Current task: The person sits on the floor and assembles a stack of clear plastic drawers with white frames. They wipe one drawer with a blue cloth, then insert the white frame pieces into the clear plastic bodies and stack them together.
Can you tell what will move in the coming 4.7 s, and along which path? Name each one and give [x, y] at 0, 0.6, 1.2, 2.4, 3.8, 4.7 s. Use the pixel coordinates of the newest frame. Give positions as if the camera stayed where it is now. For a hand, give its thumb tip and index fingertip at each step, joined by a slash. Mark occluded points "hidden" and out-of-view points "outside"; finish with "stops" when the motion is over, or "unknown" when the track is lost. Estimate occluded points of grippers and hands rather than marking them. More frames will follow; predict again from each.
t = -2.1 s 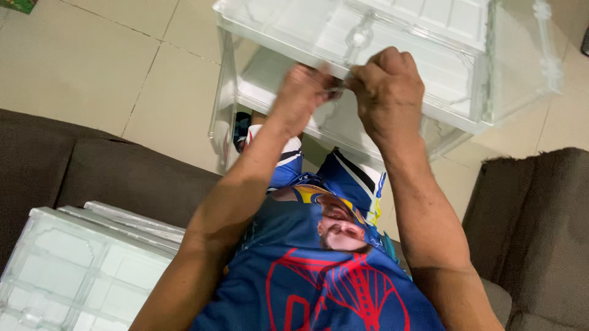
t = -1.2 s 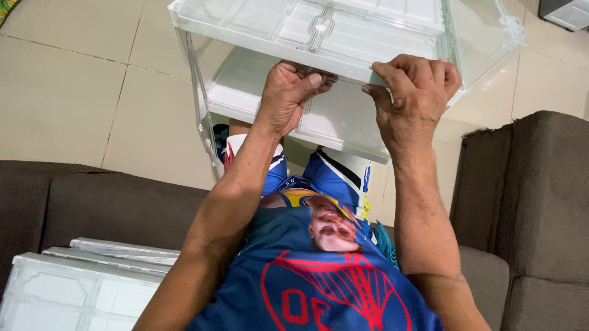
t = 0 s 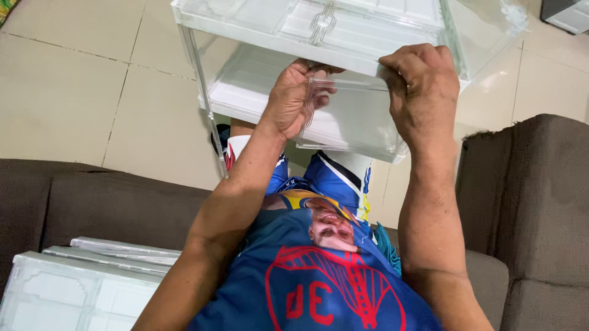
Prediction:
assembled clear plastic storage box with white frame: [322, 60] [326, 62] [339, 62] [336, 72] [353, 11] outside
left hand: [322, 73]/[325, 58] [354, 78]/[359, 83] [353, 76]/[362, 77] [379, 99]/[373, 113] [365, 23]/[366, 24] outside
right hand: [384, 69]/[384, 61] [391, 98]/[387, 67] [405, 106]/[400, 79] [418, 119]/[415, 107] [422, 100]/[427, 82] [351, 8]/outside

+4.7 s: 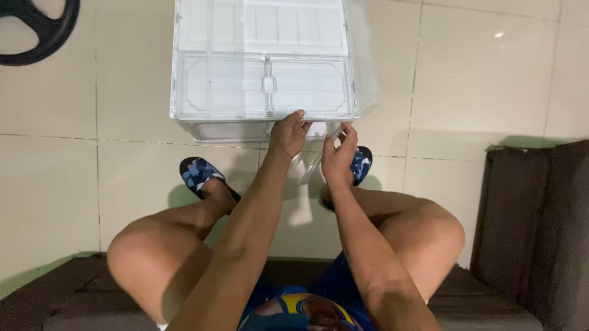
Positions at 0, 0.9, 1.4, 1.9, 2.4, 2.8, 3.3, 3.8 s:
assembled clear plastic storage box with white frame: [267, 64] [277, 74] [266, 81] [278, 87] [280, 78] [274, 70] [285, 59] [295, 65]
left hand: [301, 114]/[299, 111] [306, 116]/[309, 116] [263, 134]/[267, 134] [230, 133]/[211, 123] [230, 137]/[227, 128] [235, 140]/[223, 128] [239, 143]/[233, 135] [241, 145]/[236, 138]
right hand: [327, 136]/[343, 123] [330, 126]/[343, 120] [306, 125]/[305, 116] [295, 128]/[298, 120] [302, 129]/[312, 124] [285, 121]/[296, 104] [274, 114]/[283, 102] [269, 114]/[271, 100]

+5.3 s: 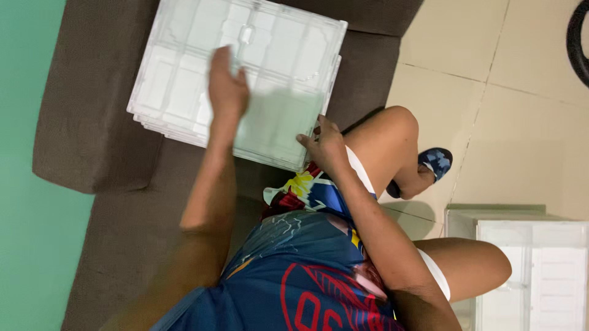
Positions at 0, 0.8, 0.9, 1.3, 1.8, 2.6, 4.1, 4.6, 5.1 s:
flat folded white and clear plastic box: [239, 78] [236, 85] [235, 87] [262, 71] outside outside outside outside outside
left hand: [240, 68]/[226, 46] [176, 96]/[160, 96] [174, 96]/[158, 95] [241, 60]/[226, 52] outside outside outside outside outside
right hand: [303, 136]/[319, 115] [329, 120]/[329, 110] [329, 119]/[331, 108] [345, 98]/[347, 80] [557, 236]/[563, 223] [583, 324]/outside outside outside outside

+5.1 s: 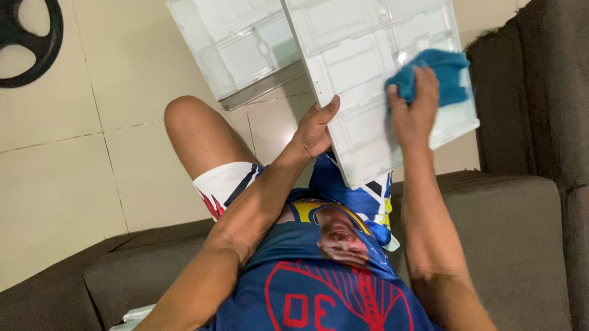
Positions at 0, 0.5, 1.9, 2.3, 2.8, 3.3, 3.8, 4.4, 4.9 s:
flat folded white and clear plastic box: [382, 74] [366, 62] [378, 57] [370, 56] [369, 54] [375, 52] [361, 62] [370, 48] [366, 44]
blue cloth: [433, 78] [368, 48] outside outside [446, 36] [389, 47] [371, 85] [432, 180] [429, 224]
left hand: [334, 98]/[350, 93] [328, 100]/[337, 89] [342, 121]/[343, 99] [337, 122]/[336, 98] [333, 116]/[335, 97] [333, 117]/[335, 95] [312, 101]/[320, 90] [322, 71]/[327, 58] [310, 66]/[316, 51]
right hand: [383, 88]/[400, 63] [349, 77]/[344, 52] outside outside [411, 55]/[407, 44] [371, 82]/[356, 55] [387, 107]/[378, 85] [449, 172]/[446, 167] [438, 132]/[444, 121]

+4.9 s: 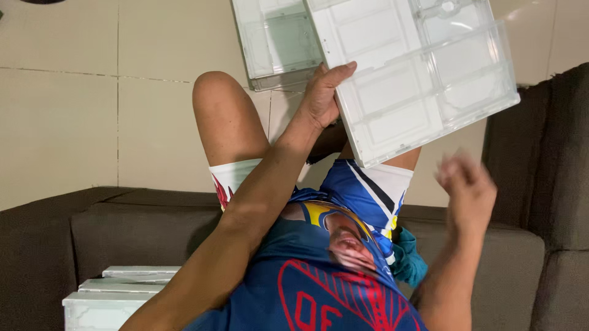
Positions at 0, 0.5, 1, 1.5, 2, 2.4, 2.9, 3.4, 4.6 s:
assembled clear plastic storage box with white frame: [276, 41] [276, 41] [276, 41] [276, 41] [276, 41] [276, 41] [276, 41] [276, 41] outside
flat folded white and clear plastic box: [414, 64] [379, 40] [402, 28] [396, 29] [383, 27] [403, 10] [389, 11] [411, 3] outside
left hand: [351, 66]/[361, 53] [281, 50]/[289, 25] [295, 92]/[302, 81] [307, 56]/[310, 47] outside [326, 44]/[323, 22] [292, 23]/outside [256, 39]/[243, 25] [273, 28]/[247, 21]
right hand: [448, 175]/[457, 165] [410, 93]/[409, 69] [411, 77]/[407, 61] [454, 112]/[434, 67] [434, 67]/[433, 42] [397, 70]/[402, 47] [390, 58]/[397, 35] [397, 43]/[403, 26] [373, 42]/[381, 32]

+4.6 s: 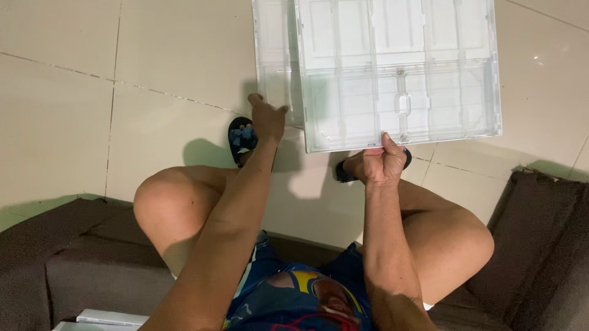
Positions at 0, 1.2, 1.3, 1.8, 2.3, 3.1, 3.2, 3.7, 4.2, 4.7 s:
assembled clear plastic storage box with white frame: [279, 60] [327, 76] [329, 80] [352, 66] [358, 50] [337, 89] [337, 91] [333, 113] stops
flat folded white and clear plastic box: [398, 66] [448, 35] [447, 38] [463, 42] [466, 48] [458, 59] [457, 56] [446, 63] [420, 56] [421, 57]
left hand: [286, 107]/[262, 98] [347, 116]/[327, 92] [348, 118]/[334, 91] [311, 42]/[312, 3] [317, 17]/outside [307, 52]/outside [310, 51]/[310, 2] [314, 11]/[316, 14] [313, 25]/[323, 14] [307, 24]/[317, 18]
right hand: [385, 134]/[393, 123] [435, 103]/[449, 85] [435, 106]/[450, 89] [443, 113]/[457, 98] [452, 116]/[469, 100] [459, 119]/[474, 99] [456, 120]/[468, 99] [448, 126]/[466, 101] [447, 117]/[457, 90] [449, 117]/[452, 94]

